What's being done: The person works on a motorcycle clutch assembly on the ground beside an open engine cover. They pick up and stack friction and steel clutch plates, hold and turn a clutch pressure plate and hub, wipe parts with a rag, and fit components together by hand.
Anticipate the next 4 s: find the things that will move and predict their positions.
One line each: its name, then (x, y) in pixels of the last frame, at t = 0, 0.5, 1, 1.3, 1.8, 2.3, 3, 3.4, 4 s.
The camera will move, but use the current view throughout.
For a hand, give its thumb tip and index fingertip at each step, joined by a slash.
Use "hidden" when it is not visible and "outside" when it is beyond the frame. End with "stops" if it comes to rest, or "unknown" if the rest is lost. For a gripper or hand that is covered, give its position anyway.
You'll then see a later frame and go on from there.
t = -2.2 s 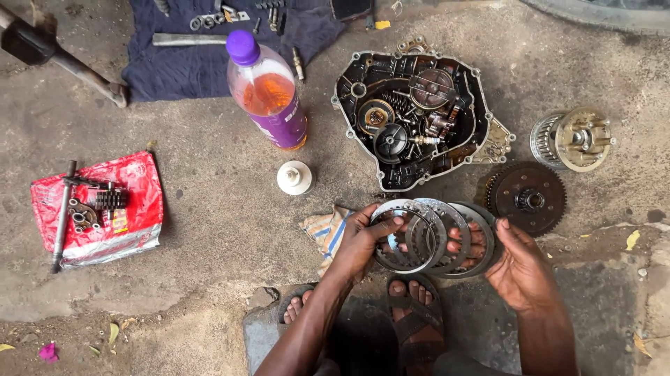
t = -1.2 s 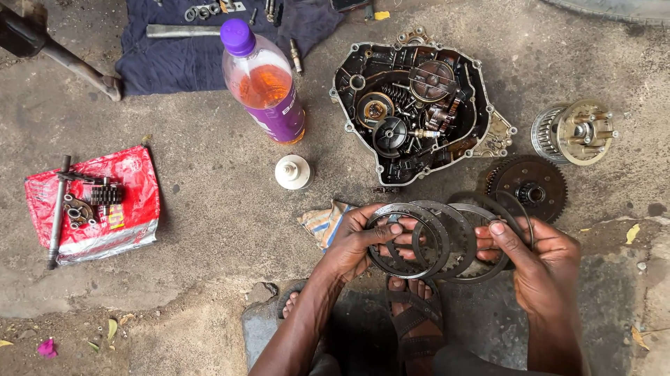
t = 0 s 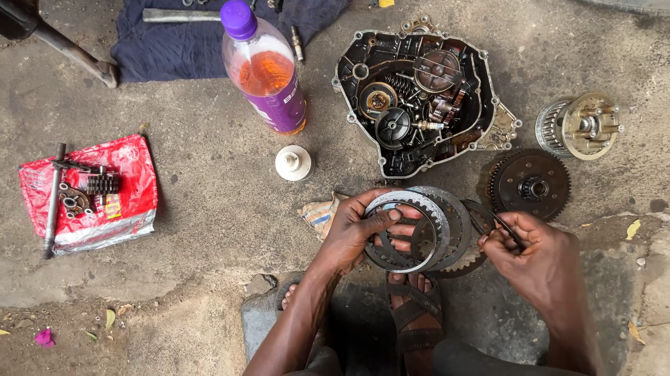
stack of clutch plate rings: (434, 232) (431, 230) (431, 230) (428, 230) (434, 229) (435, 238) (415, 236) (424, 234) (444, 230)
clutch pressure plate with posts: (589, 125) (589, 125) (589, 125) (589, 125) (589, 125) (589, 125) (587, 187) (533, 198) (524, 199)
left hand: (395, 212)/(406, 193) (390, 207)/(399, 187) (387, 205)/(395, 185) (386, 205)/(395, 184) (423, 213)/(418, 188) (426, 216)/(428, 213) (419, 217)/(418, 190) (493, 158)/(497, 166) (465, 209)/(473, 214)
right hand: (492, 240)/(495, 223) (503, 234)/(493, 222) (514, 234)/(497, 222) (501, 237)/(492, 226) (501, 225)/(491, 210) (537, 195)/(536, 177) (533, 198)/(644, 130) (482, 235)/(557, 150) (478, 242)/(545, 154)

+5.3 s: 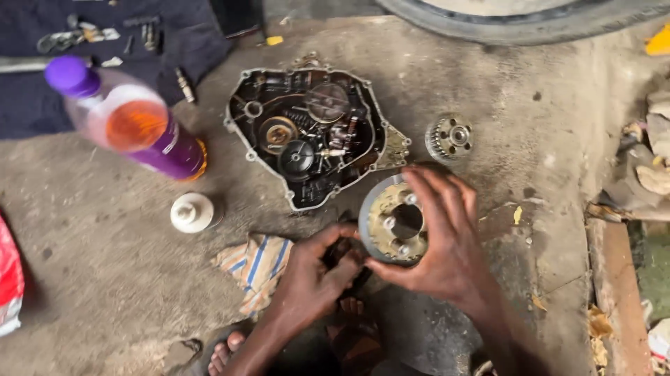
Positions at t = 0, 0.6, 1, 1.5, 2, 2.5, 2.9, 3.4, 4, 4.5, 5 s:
stack of clutch plate rings: (345, 261) (343, 256) (336, 260) (286, 208) (303, 249) (338, 274) (332, 256) (332, 240) (300, 325) stops
clutch pressure plate with posts: (400, 220) (436, 198) (425, 204) stops
splined silver clutch hub: (449, 138) (449, 138) (452, 135) (393, 244) (405, 230) (438, 246) (401, 257) (393, 263) (400, 269) (401, 258) (388, 246)
blue-striped beige rag: (254, 268) (254, 268) (254, 268) (254, 268) (254, 268) (254, 268) (254, 268) (254, 268) (234, 271) (349, 272) (326, 264)
left hand: (356, 256)/(364, 242) (350, 255)/(346, 229) (347, 254)/(345, 227) (355, 208)/(359, 213) (352, 251)/(364, 258) (336, 230)/(332, 222) (355, 234)/(337, 213) (341, 239)/(318, 221) (280, 278)/(268, 241) (363, 240)/(365, 225) (346, 222)/(345, 217)
right hand: (376, 262)/(416, 173) (415, 213)/(476, 161) (434, 155)/(463, 114) (374, 279)/(389, 203) (387, 256)/(432, 189) (464, 224)/(442, 220) (431, 252)/(409, 251) (423, 262)/(405, 256) (432, 256)/(421, 247) (414, 242)/(404, 230) (410, 219)/(395, 210)

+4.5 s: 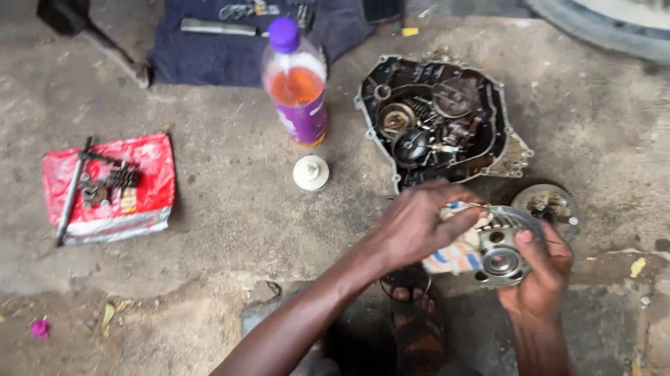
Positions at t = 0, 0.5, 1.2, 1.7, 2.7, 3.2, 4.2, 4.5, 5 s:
splined silver clutch hub: (505, 247) (501, 228) (574, 216) (598, 231) (578, 233) (572, 230) stops
blue-striped beige rag: (456, 242) (441, 227) (433, 255) (472, 248) (463, 254) (463, 252) (459, 252) stops
left hand: (474, 216)/(476, 204) (466, 192)/(463, 189) (441, 224)/(439, 219) (515, 220)/(511, 207) (490, 226)/(499, 212) (492, 225)/(494, 215) (489, 225)/(489, 219) (486, 226)/(489, 214) (483, 231)/(493, 211)
right hand: (522, 234)/(511, 220) (533, 206)/(514, 195) (667, 216)/(621, 198) outside/(646, 229) outside/(624, 219) (662, 239)/(620, 220) (651, 237)/(611, 218) (648, 234)/(616, 217) (656, 235)/(612, 213)

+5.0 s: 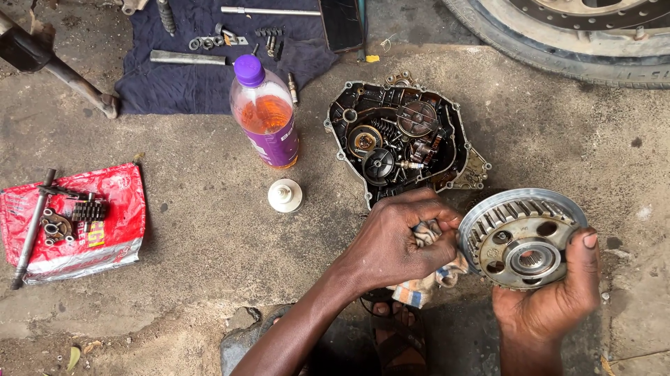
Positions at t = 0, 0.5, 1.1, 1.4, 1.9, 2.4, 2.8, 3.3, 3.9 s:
splined silver clutch hub: (522, 240) (521, 238) (512, 237) (511, 235) (503, 233) (491, 231) (522, 240) (589, 189) (532, 167)
blue-striped beige rag: (429, 266) (431, 272) (430, 285) (430, 284) (424, 285) (409, 268) (397, 254) (353, 261) (308, 271)
left hand: (449, 243)/(457, 225) (459, 252)/(457, 238) (454, 266)/(450, 262) (451, 265)/(449, 258) (449, 261)/(446, 259) (460, 274)/(451, 276) (413, 255)/(386, 231) (342, 253)/(344, 236) (379, 281)/(355, 238)
right hand: (592, 241)/(557, 224) (592, 239)/(553, 219) (583, 233)/(548, 221) (580, 231)/(548, 220) (568, 232)/(534, 220) (553, 228)/(497, 194) (592, 232)/(513, 188) (592, 161)/(599, 156) (505, 164)/(533, 151)

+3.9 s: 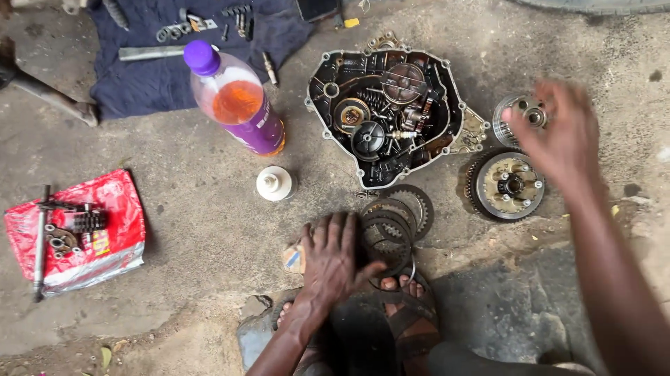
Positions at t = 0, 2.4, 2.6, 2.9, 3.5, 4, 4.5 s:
stack of clutch plate rings: (394, 228) hidden (435, 223) (489, 245) (470, 234) (463, 212) (444, 214)
blue-striped beige rag: (299, 256) hidden hidden (336, 221) stops
left hand: (378, 255)/(348, 215) (454, 222)/(448, 188) (403, 212)/(415, 196) (458, 289)/(453, 186) (455, 281)/(452, 181) (448, 264)/(426, 152) (408, 194)/(409, 189)

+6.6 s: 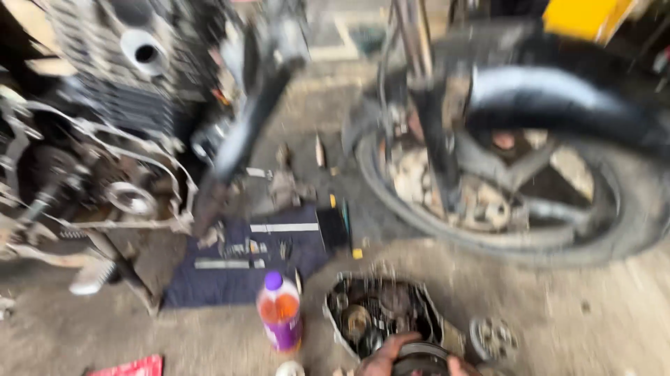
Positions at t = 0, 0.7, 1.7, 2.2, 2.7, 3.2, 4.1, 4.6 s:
stack of clutch plate rings: (421, 360) (375, 229) (414, 280) (481, 340) stops
round brown metal strainer disc: (396, 303) (396, 303) (396, 303) (396, 303) (386, 316) (371, 349) outside outside
oil pump with brown gear: (392, 339) (392, 339) (392, 339) (392, 339) (392, 339) (396, 344) outside outside
left hand: (404, 362)/(408, 339) (373, 232)/(365, 214) (248, 254)/(246, 241) outside (383, 344)/(403, 310) (390, 365)/(371, 329) outside outside
right hand: (456, 345)/(446, 359) (382, 233)/(391, 231) (400, 267)/(411, 274) (471, 343)/(476, 331) (422, 353)/(426, 339) (443, 352)/(425, 352) outside/(428, 374) outside

